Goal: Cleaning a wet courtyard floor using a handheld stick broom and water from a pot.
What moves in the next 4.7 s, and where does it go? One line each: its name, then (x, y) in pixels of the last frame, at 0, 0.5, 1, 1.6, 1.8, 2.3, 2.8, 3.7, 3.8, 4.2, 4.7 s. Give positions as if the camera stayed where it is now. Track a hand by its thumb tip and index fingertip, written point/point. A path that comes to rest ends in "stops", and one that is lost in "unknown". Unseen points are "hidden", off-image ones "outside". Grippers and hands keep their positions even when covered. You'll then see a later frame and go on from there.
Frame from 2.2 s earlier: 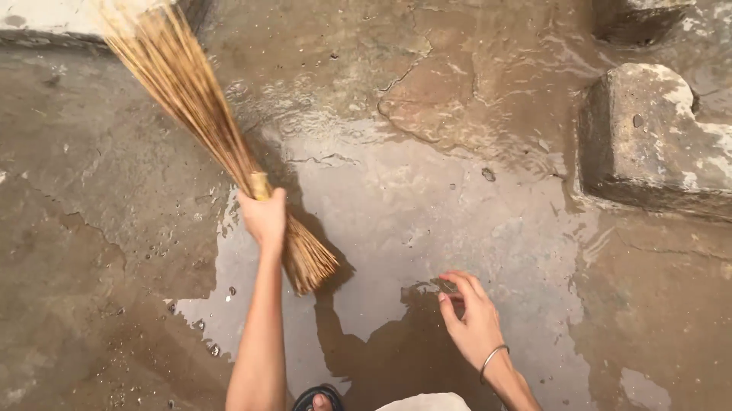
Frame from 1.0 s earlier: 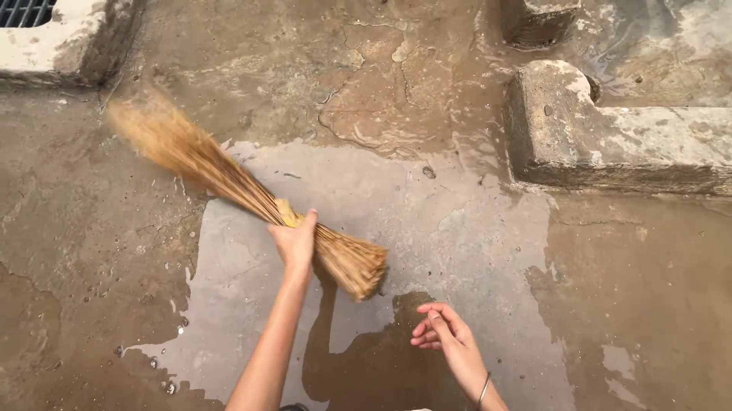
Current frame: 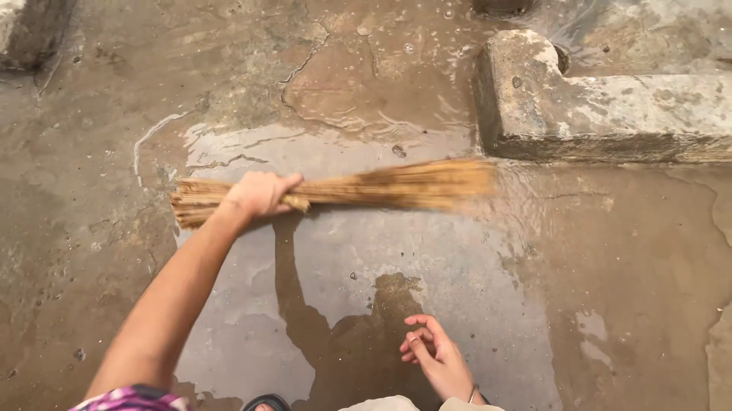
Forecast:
stick broom with yellow tie: (332, 192) (302, 115) (383, 168) (687, 400) (611, 351) (641, 314) (632, 337) (592, 347) (537, 339) (278, 299) (220, 258)
left hand: (297, 207)/(292, 186) (289, 141)/(274, 114) (370, 194)/(369, 195) (420, 268)/(429, 259) (416, 260)/(426, 256) (392, 254)/(403, 252) (405, 262)/(415, 260) (383, 252)/(396, 249) (390, 249)/(401, 250) (419, 248)/(429, 245) (382, 247)/(393, 245)
right hand: (411, 335)/(407, 324) (414, 336)/(415, 320) (377, 240)/(379, 219) (629, 349)/(613, 345) (550, 334)/(535, 327) (561, 313)/(545, 308) (591, 383)/(625, 394) outside/(595, 405) outside/(558, 398) (375, 382)/(380, 332) (283, 296)/(289, 262)

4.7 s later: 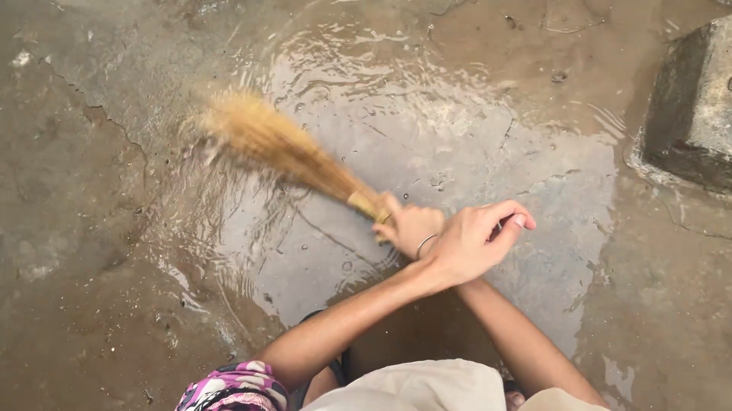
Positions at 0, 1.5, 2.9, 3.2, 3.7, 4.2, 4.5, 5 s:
stick broom with yellow tie: (329, 177) (529, 158) (315, 127) (194, 179) (449, 128) (528, 175) (521, 212) (575, 183)
left hand: (519, 221)/(528, 223) (516, 195)/(505, 204) (373, 166)/(365, 167) (254, 165)/(260, 167) (450, 172)/(445, 179) (509, 223)/(493, 221) (488, 223)/(480, 233) (495, 247)/(491, 254)
right hand: (374, 233)/(387, 204) (532, 197)/(541, 180) (403, 219)/(422, 169) (415, 232)/(431, 194) (506, 214)/(505, 201) (514, 232)/(511, 217) (556, 283)/(572, 261) (573, 250)/(610, 240)

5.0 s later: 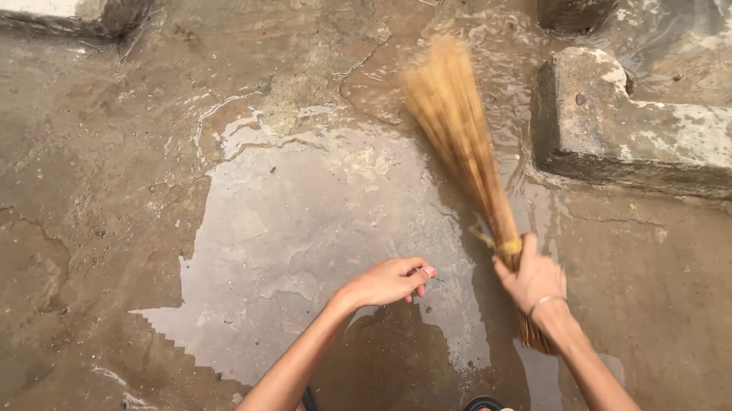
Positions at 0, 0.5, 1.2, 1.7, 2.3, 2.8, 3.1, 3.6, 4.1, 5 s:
stick broom with yellow tie: (489, 200) (527, 205) (378, 148) (479, 161) (495, 200) (326, 219) (310, 209) (340, 232) (317, 219) (334, 213)
left hand: (431, 272)/(431, 278) (426, 270)/(426, 277) (399, 296)/(413, 292) (407, 296)/(419, 293) (410, 289)/(419, 289) (381, 245)/(374, 240) (352, 228)/(348, 218) (355, 224)/(359, 227) (341, 209)/(339, 220) (378, 227)/(373, 221)
right hand: (503, 258)/(530, 244) (516, 261)/(552, 259) (387, 171)/(406, 172) (482, 188)/(477, 194) (487, 249)/(510, 256) (420, 314)/(433, 282) (471, 304)/(467, 287) (494, 323)/(475, 287) (530, 325)/(524, 277) (461, 282)/(475, 255)

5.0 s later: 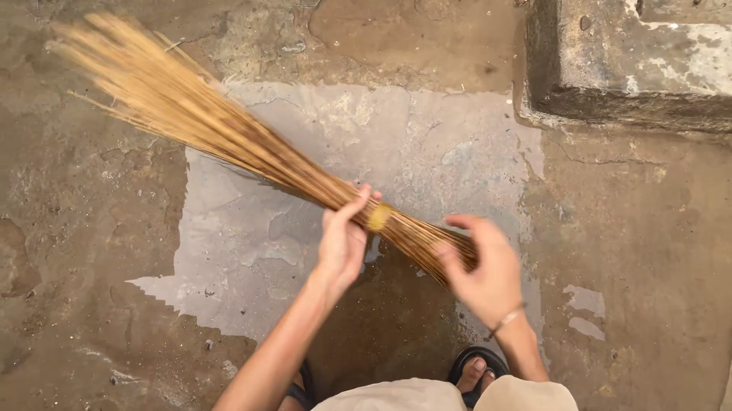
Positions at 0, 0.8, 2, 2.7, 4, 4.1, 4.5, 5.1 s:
stick broom with yellow tie: (309, 183) (516, 133) (483, 137) (538, 154) (509, 109) (499, 133) (290, 159) (266, 173)
left hand: (359, 195)/(353, 188) (419, 240)/(442, 244) (425, 255)/(449, 264) (413, 245)/(435, 253) (388, 239)/(402, 240) (395, 227)/(407, 227) (347, 175)/(343, 173) (345, 173)/(339, 170)
right hand: (448, 249)/(464, 219) (512, 176)/(548, 171) (475, 181)/(509, 178) (529, 205)/(564, 204) (497, 148)/(523, 141) (485, 177)/(512, 165) (427, 218)/(419, 195) (525, 191)/(498, 161)

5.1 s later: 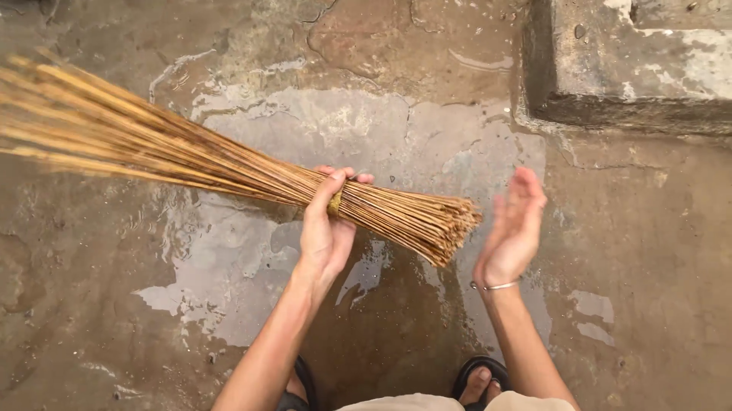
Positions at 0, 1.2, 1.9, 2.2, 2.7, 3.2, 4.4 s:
stick broom with yellow tie: (269, 179) (569, 213) (615, 342) (703, 398) (711, 403) (558, 343) (412, 227)
left hand: (348, 178)/(342, 175) (423, 255)/(438, 217) (433, 228)/(446, 228) (364, 240)/(377, 234) (299, 274)/(317, 273) (240, 219)/(258, 218) (73, 259)/(95, 245)
right hand: (530, 193)/(501, 164) (540, 270)/(556, 267) outside outside (634, 402)/outside (524, 402)/(559, 393) (401, 280)/(434, 276)

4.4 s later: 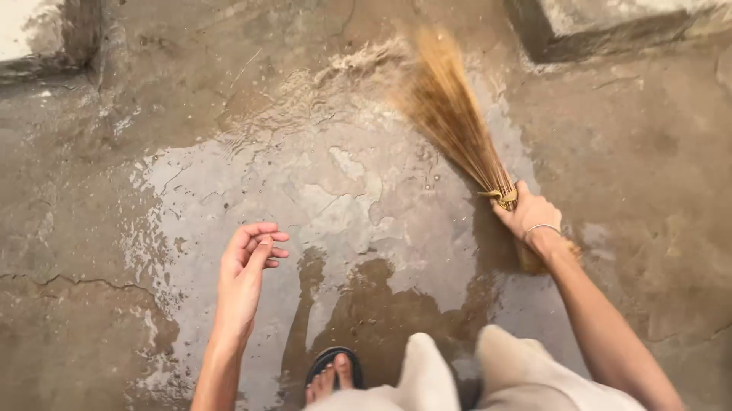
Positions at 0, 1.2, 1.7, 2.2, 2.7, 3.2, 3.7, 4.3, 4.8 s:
stick broom with yellow tie: (483, 166) (468, 57) (315, 126) (201, 272) (445, 70) (547, 99) (520, 189) (398, 102) (368, 144)
left hand: (267, 239)/(276, 227) (351, 103)/(349, 101) (356, 99)/(346, 99) (252, 154)/(240, 152) (238, 149)/(235, 150) (434, 116)/(415, 132) (455, 206)/(441, 220) (352, 143)/(353, 160) (372, 178)/(381, 198)
right hand: (490, 209)/(512, 199) (466, 95)/(493, 80) (343, 174)/(361, 157) (264, 259)/(266, 237) (438, 100)/(463, 96) (516, 123)/(513, 141) (475, 190)/(491, 209) (366, 117)/(380, 130) (393, 173)/(409, 147)

